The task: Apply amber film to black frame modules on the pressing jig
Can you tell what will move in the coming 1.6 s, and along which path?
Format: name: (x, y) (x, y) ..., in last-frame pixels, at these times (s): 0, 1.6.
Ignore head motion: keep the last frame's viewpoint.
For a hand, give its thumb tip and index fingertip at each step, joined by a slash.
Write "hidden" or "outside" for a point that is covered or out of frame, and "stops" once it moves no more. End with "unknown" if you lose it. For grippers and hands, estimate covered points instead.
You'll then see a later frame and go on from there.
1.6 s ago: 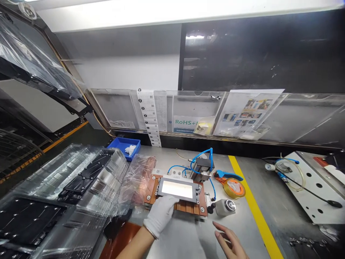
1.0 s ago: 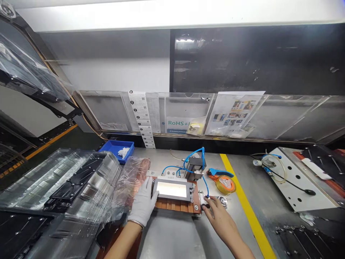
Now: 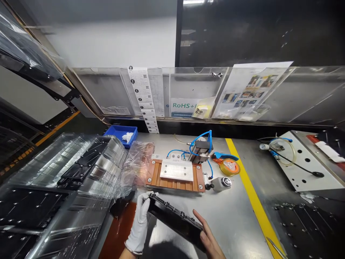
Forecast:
left hand: (147, 200)/(150, 195) (162, 223)/(171, 221)
right hand: (204, 228)/(193, 212) (194, 229)/(188, 219)

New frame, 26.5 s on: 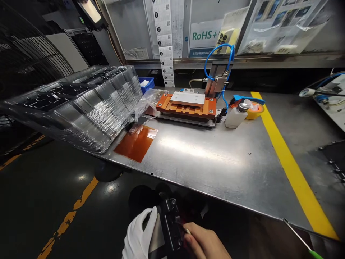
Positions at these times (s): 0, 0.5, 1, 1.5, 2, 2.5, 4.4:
black frame module: (166, 229) (167, 225) (142, 225) (142, 227) (141, 230) (144, 235) (148, 228)
metal craft knife: (187, 231) (190, 241) (180, 239) (180, 250) (192, 222) (190, 221) (182, 222)
left hand: (154, 233)/(156, 208) (157, 231)/(154, 206) (134, 230)/(153, 201) (135, 229)/(157, 202) (136, 234)/(158, 206) (132, 247)/(161, 214) unknown
right hand: (185, 239)/(187, 251) (182, 249)/(191, 249) (175, 228)/(171, 241) (174, 224)/(165, 245) (187, 226)/(180, 211) (186, 224)/(177, 215) (175, 239)/(176, 234)

